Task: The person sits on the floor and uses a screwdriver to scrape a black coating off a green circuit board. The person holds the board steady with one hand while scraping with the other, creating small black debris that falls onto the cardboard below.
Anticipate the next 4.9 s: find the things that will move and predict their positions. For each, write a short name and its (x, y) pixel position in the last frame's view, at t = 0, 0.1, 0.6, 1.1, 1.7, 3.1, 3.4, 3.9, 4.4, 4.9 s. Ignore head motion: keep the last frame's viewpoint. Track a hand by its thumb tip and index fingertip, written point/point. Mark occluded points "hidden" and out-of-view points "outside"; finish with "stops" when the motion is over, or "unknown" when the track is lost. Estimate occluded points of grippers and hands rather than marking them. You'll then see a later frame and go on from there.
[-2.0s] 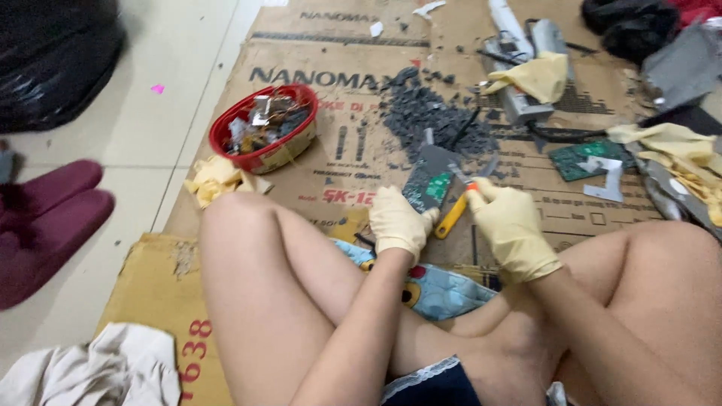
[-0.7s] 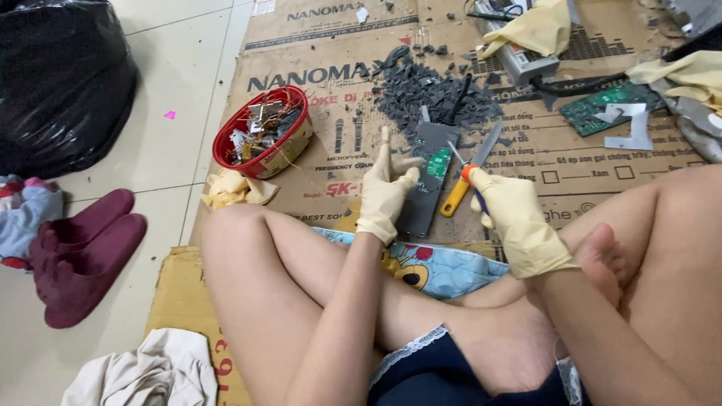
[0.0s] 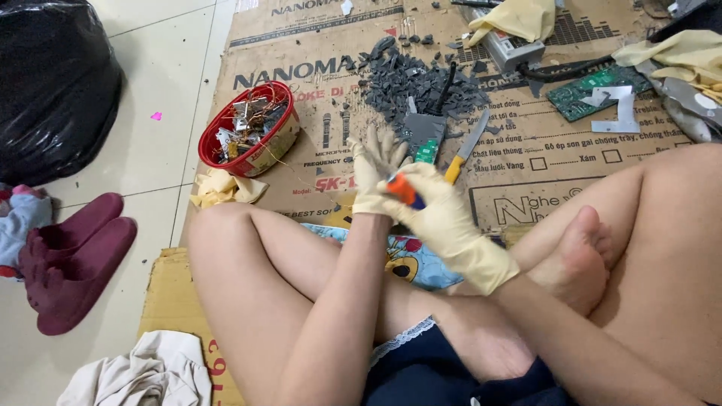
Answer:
orange and blue screwdriver: (398, 186) (395, 182) (394, 188) (403, 198) (443, 182) (415, 162) (379, 136) (445, 176) (435, 164) (437, 168)
green circuit board with dark coating: (421, 153) (421, 153) (421, 153) (421, 153) (400, 172) (384, 168) (378, 188) (382, 166) (388, 157) (385, 155)
left hand: (351, 138)/(371, 121) (359, 142)/(367, 129) (370, 101)/(330, 99) (399, 113)/(399, 113) (433, 213)/(386, 184) (430, 212)/(387, 182) (432, 213)/(390, 180) (428, 182)/(385, 174) (431, 181)/(393, 180) (428, 181)/(391, 179)
right hand: (385, 203)/(393, 178) (381, 206)/(390, 182) (373, 197)/(384, 214) (385, 208)/(392, 218) (439, 189)/(439, 164) (414, 157)/(417, 167) (377, 137)/(387, 142) (446, 180)/(448, 174) (424, 163)/(433, 166) (429, 170)/(436, 172)

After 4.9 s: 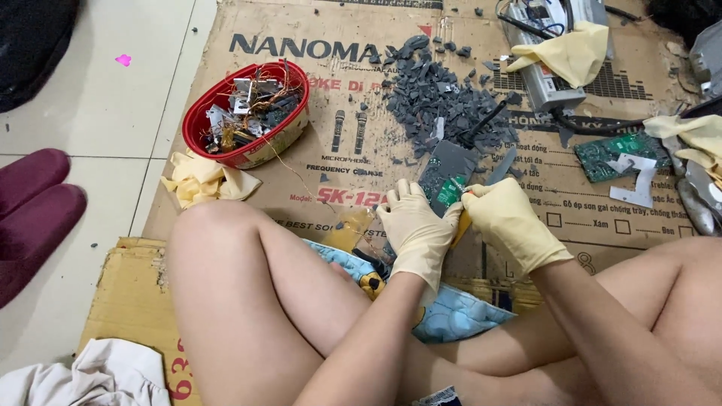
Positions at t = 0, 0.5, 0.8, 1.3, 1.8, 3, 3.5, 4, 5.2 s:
orange and blue screwdriver: (470, 193) (466, 196) (464, 200) (463, 205) (473, 199) (457, 203) (452, 200) (457, 195) (466, 202)
left hand: (460, 207)/(417, 194) (460, 205)/(416, 192) (457, 210)/(412, 195) (457, 214)/(410, 196) (458, 205)/(411, 192) (453, 214)/(405, 192) (444, 214)/(408, 195) (454, 216)/(408, 196) (454, 207)/(408, 200)
right hand: (463, 195)/(468, 195) (468, 200)/(467, 196) (461, 197)/(459, 189) (466, 208)/(460, 203) (476, 193)/(467, 206) (451, 211)/(453, 196) (448, 205)/(452, 190) (457, 200)/(455, 189) (470, 208)/(468, 198)

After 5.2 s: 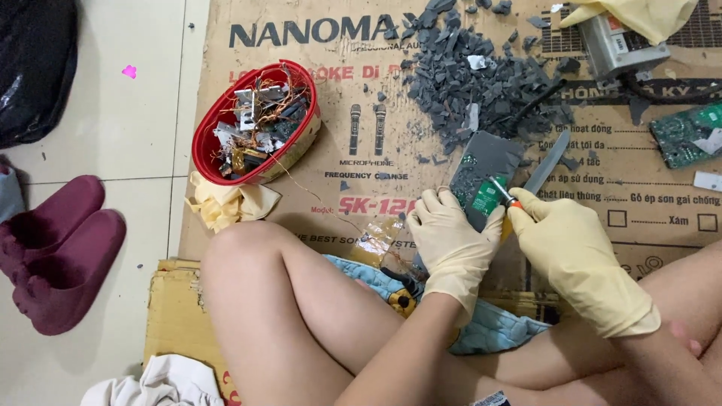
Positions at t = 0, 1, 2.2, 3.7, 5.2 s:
orange and blue screwdriver: (514, 205) (497, 198) (501, 202) (526, 205) (514, 194)
left hand: (500, 209)/(445, 201) (466, 202)/(450, 193) (491, 207)/(449, 200) (504, 217)/(442, 187) (498, 217)/(442, 179)
right hand: (518, 215)/(517, 197) (492, 204)/(498, 189) (487, 205)/(481, 160) (524, 218)/(535, 215) (511, 200)/(516, 224)

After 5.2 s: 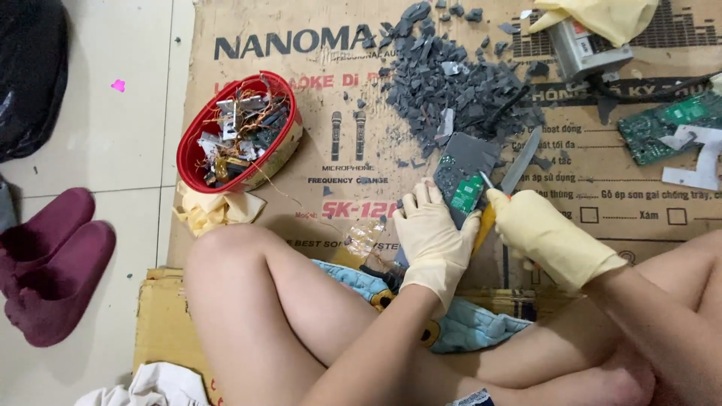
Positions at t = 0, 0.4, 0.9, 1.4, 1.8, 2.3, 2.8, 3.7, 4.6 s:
orange and blue screwdriver: (499, 194) (501, 194) (501, 190) (498, 193) (549, 146) (496, 152) (490, 150) (510, 194) (506, 195)
left hand: (482, 217)/(427, 181) (482, 216)/(428, 182) (480, 217)/(426, 183) (479, 215)/(425, 184) (470, 212)/(417, 181) (478, 213)/(422, 184) (476, 215)/(421, 185) (468, 209)/(414, 180) (468, 209)/(416, 181)
right hand: (496, 200)/(501, 224) (495, 186)/(509, 220) (488, 194)/(519, 206) (485, 194)/(515, 205) (532, 142)/(535, 176) (464, 168)/(495, 169) (470, 162)/(497, 164) (511, 203)/(505, 189) (504, 197)/(503, 188)

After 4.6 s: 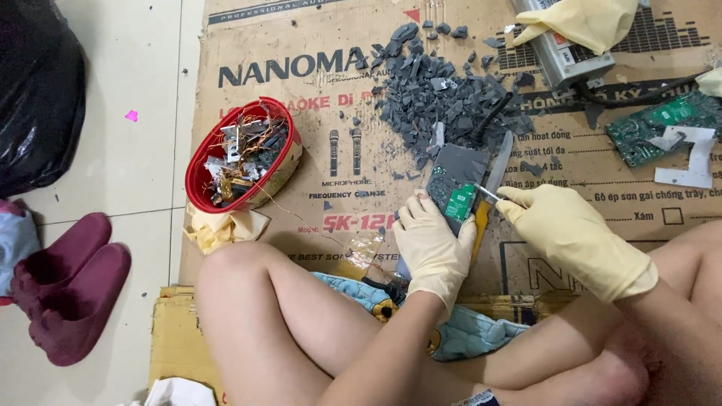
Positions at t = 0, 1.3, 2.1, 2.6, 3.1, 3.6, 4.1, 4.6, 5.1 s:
orange and blue screwdriver: (505, 204) (508, 215) (518, 185) (510, 192) (484, 206) (475, 200) (469, 199) (463, 179) (480, 197)
left hand: (470, 218)/(417, 193) (471, 218)/(416, 191) (471, 226)/(418, 194) (471, 224)/(418, 193) (474, 225)/(419, 194) (454, 213)/(423, 190) (466, 220)/(419, 195) (452, 221)/(427, 192) (470, 222)/(427, 195)
right hand: (503, 206)/(503, 197) (512, 224)/(500, 205) (526, 193)/(510, 191) (512, 202)/(496, 185) (477, 212)/(479, 194) (471, 207)/(477, 181) (463, 198)/(469, 182) (453, 178)/(456, 167) (473, 201)/(491, 171)

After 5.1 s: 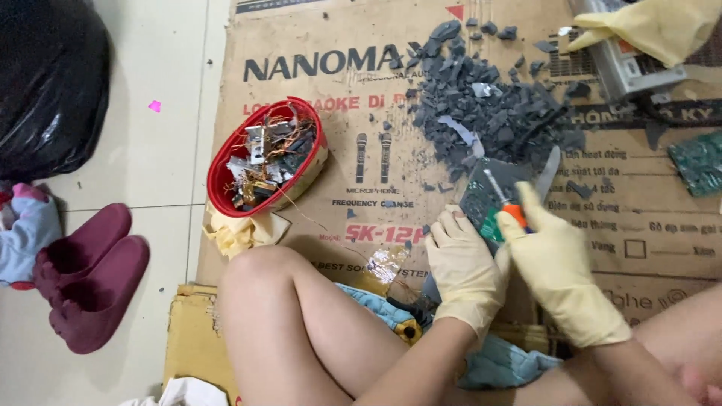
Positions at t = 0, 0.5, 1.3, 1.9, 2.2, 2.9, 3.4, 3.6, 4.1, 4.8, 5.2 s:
orange and blue screwdriver: (512, 213) (520, 227) (515, 212) (511, 207) (509, 209) (504, 200) (512, 180) (505, 191) (586, 195) (511, 223) (502, 217)
right hand: (505, 218)/(525, 186) (522, 238)/(520, 214) (514, 225)/(511, 200) (503, 219)/(502, 198) (509, 214)/(507, 195) (498, 202)/(497, 183) (507, 174)/(511, 170) (497, 195)/(500, 163) (579, 197)/(576, 173) (514, 232)/(512, 209) (501, 228)/(502, 207)

